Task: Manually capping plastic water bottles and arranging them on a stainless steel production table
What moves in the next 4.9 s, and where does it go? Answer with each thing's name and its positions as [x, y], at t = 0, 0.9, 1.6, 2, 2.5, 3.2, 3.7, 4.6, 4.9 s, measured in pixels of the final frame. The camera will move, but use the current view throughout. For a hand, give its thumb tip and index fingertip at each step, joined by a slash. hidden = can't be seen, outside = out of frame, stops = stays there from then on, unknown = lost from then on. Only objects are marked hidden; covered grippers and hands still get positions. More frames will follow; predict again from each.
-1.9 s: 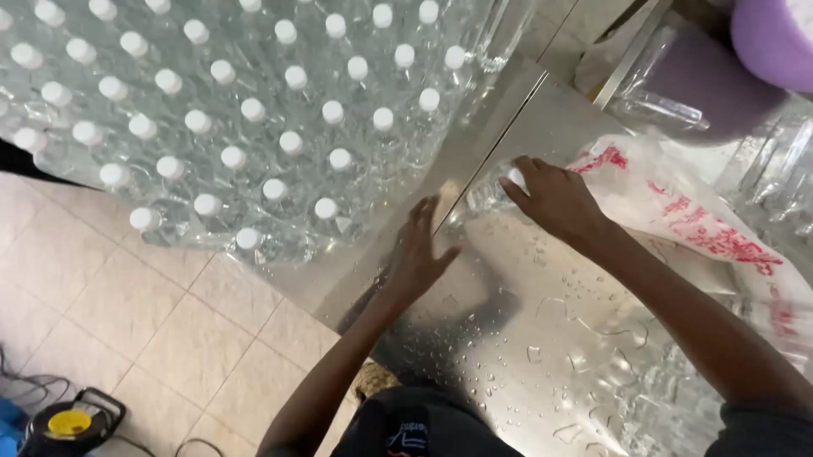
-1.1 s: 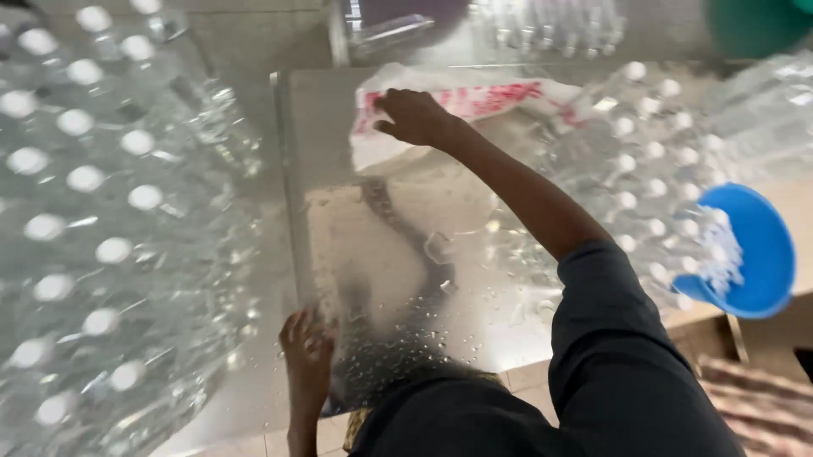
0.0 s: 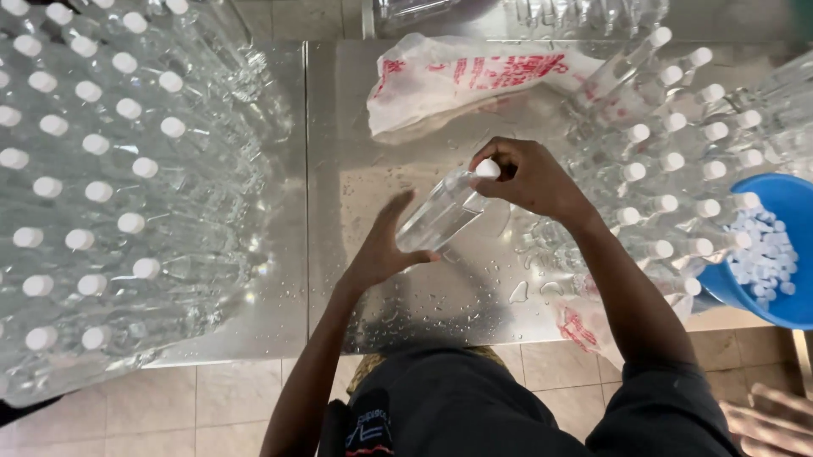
clear water bottle with white cap: [445, 211] [408, 268] [411, 289] [402, 328] [395, 257] [280, 130] [239, 88] hidden hidden
clear water bottle with white cap: hidden hidden hidden hidden hidden hidden hidden [530, 214] [480, 252]
left hand: [438, 261]/[414, 192] [411, 268]/[420, 263] [410, 316]/[426, 282] [389, 356]/[423, 326] [377, 255]/[387, 232] [315, 180]/[260, 160] [344, 259]/[318, 233] [486, 273]/[469, 238] [476, 283]/[469, 232]
right hand: [476, 187]/[476, 169] [453, 213]/[444, 190] [442, 223]/[486, 234] [467, 305]/[471, 267] [441, 227]/[466, 244] [247, 110]/[264, 92] [204, 68]/[206, 37] [544, 202]/[562, 189] [512, 215]/[510, 184]

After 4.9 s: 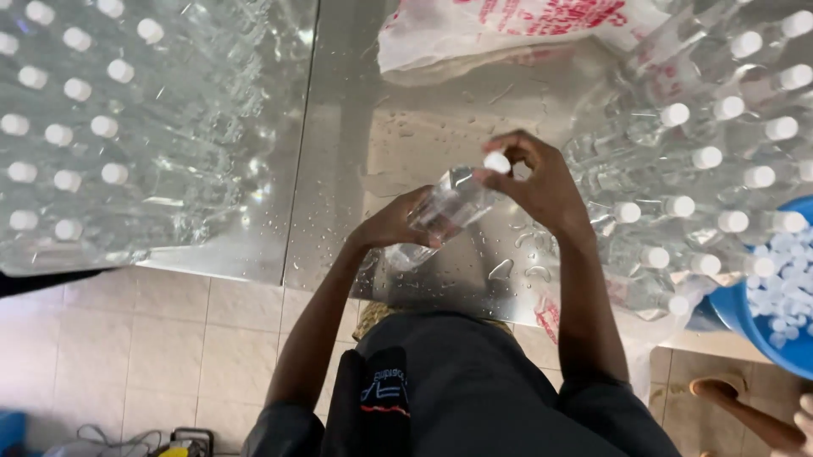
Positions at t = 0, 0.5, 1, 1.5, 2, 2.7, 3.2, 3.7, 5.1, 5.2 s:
clear water bottle with white cap: [442, 216] [414, 231] [378, 249] [329, 265] [332, 272] [359, 289] [327, 227] [111, 287] [92, 273] [91, 272]
clear water bottle with white cap: hidden hidden hidden hidden hidden hidden hidden hidden [468, 237] [432, 254]
left hand: [435, 248]/[444, 194] [412, 230]/[422, 226] [387, 243]/[405, 230] [354, 263]/[377, 242] [354, 272]/[384, 256] [347, 271]/[404, 299] [366, 234]/[328, 188] [163, 265]/[116, 288] [421, 281]/[426, 222] [420, 296]/[427, 216]
right hand: [475, 182]/[485, 146] [461, 204]/[453, 205] [415, 175]/[402, 176] [444, 187]/[433, 175] [408, 213]/[399, 192] [465, 243]/[473, 206] [401, 145]/[430, 189] [442, 198]/[457, 167] [484, 242]/[509, 230] [463, 255]/[477, 234]

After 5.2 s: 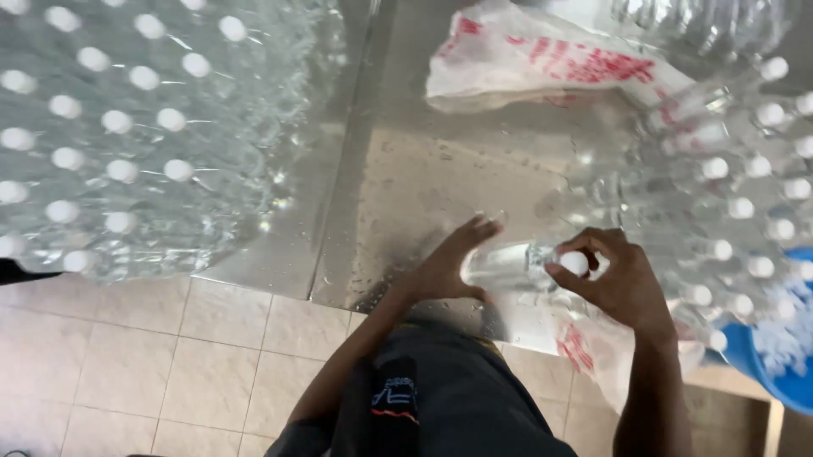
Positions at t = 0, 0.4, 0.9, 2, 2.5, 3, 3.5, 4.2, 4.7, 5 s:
clear water bottle with white cap: [518, 265] [425, 248] [427, 254] [412, 302] [334, 260] [213, 273] [191, 269] stops
clear water bottle with white cap: hidden hidden hidden hidden hidden hidden [638, 183] [555, 209] [434, 248] [437, 254]
left hand: [493, 306]/[499, 229] [441, 246]/[438, 238] [445, 244]/[451, 245] [412, 301]/[447, 301] [371, 269]/[335, 239] [249, 253]/[185, 288] [242, 255]/[184, 308] [497, 264]/[482, 197] [449, 259]/[443, 238] [448, 259]/[446, 241]
right hand: [546, 268]/[559, 249] [502, 185]/[487, 186] [495, 174]/[487, 172] [503, 245]/[519, 238] [424, 201]/[444, 238] [479, 242]/[482, 217] [687, 168]/[723, 156] [593, 205]/[611, 198] [513, 195]/[520, 183] [486, 183]/[481, 167]

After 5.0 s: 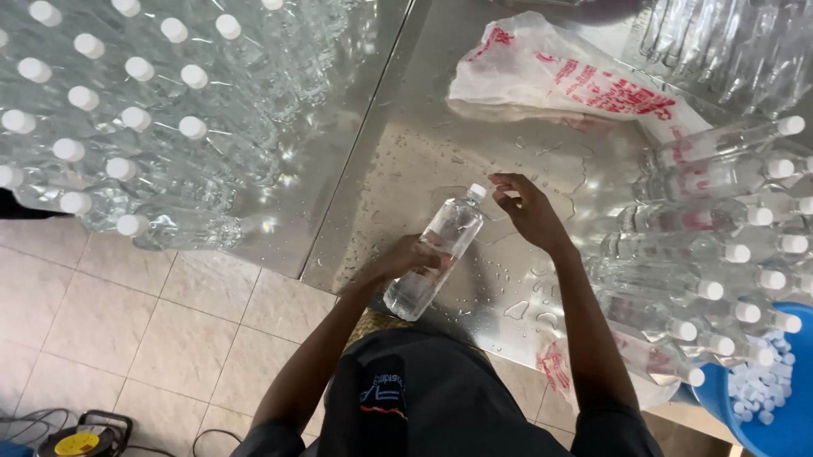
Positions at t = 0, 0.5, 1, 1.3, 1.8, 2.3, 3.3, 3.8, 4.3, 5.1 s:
clear water bottle with white cap: [434, 254] [428, 264] [417, 300] [406, 265] [243, 239] [230, 239] [193, 239] [172, 239] stops
clear water bottle with white cap: hidden hidden hidden hidden hidden hidden [621, 217] [436, 248] [416, 249] [425, 279]
left hand: [444, 261]/[445, 243] [438, 278]/[452, 244] [413, 296]/[454, 292] [427, 279]/[427, 238] [318, 235]/[268, 220] [260, 221]/[258, 229] [437, 249]/[437, 235] [445, 259]/[447, 225] [423, 239]/[430, 233] [426, 293]/[457, 260]
right hand: [494, 191]/[492, 175] [490, 213]/[487, 201] [508, 272]/[516, 247] [479, 207]/[490, 230] [266, 215]/[289, 197] [372, 195]/[382, 182] [631, 205]/[653, 202] [502, 193]/[501, 186] [466, 210]/[476, 192] [499, 239]/[517, 245]

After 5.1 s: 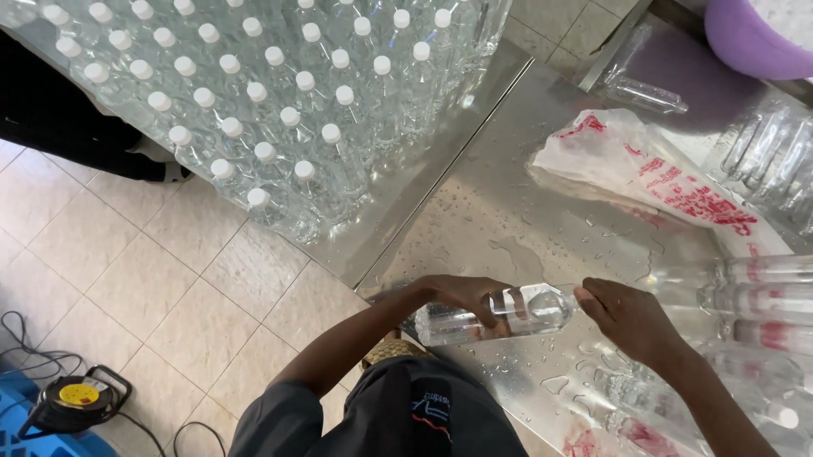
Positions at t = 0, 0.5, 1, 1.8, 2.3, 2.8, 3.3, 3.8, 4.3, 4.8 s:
clear water bottle with white cap: [495, 315] [505, 312] [442, 263] hidden hidden hidden hidden hidden hidden hidden
clear water bottle with white cap: hidden hidden hidden hidden [679, 410] [558, 328] [472, 284] [481, 290] [485, 309] [484, 302]
left hand: [499, 327]/[527, 306] [514, 328]/[527, 309] [452, 287]/[440, 234] [435, 275]/[424, 249] [503, 299]/[506, 271] [538, 364]/[571, 308] [490, 288]/[479, 277] [496, 300]/[491, 283] [484, 328]/[504, 303] [482, 328]/[502, 295]
right hand: [580, 294]/[594, 306] [589, 300]/[600, 313] [466, 236]/[476, 231] [473, 225]/[472, 211] [714, 410]/[731, 439] [619, 327]/[625, 317] [557, 286]/[557, 275] [542, 260]/[542, 246] [547, 270]/[550, 266] [570, 287]/[565, 254]

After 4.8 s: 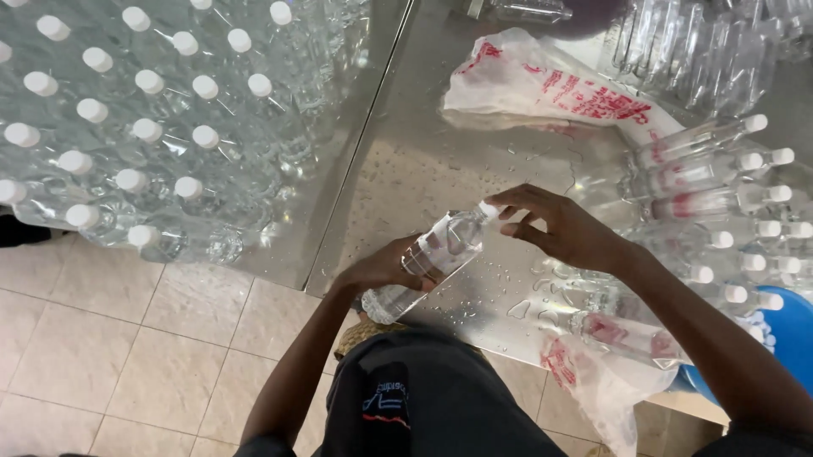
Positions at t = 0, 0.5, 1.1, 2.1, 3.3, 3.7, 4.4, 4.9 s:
clear water bottle with white cap: [429, 264] [436, 268] [425, 320] [311, 128] [302, 95] [302, 95] [302, 95] hidden
left hand: [434, 289]/[446, 250] [435, 295]/[455, 256] [406, 323]/[447, 327] [359, 166]/[323, 157] [411, 193]/[408, 178] [432, 218]/[433, 201] [440, 241]/[443, 230] [439, 242]/[443, 235]
right hand: [502, 226]/[491, 194] [497, 219]/[525, 236] [509, 320]/[510, 285] [309, 94]/[324, 85] unknown

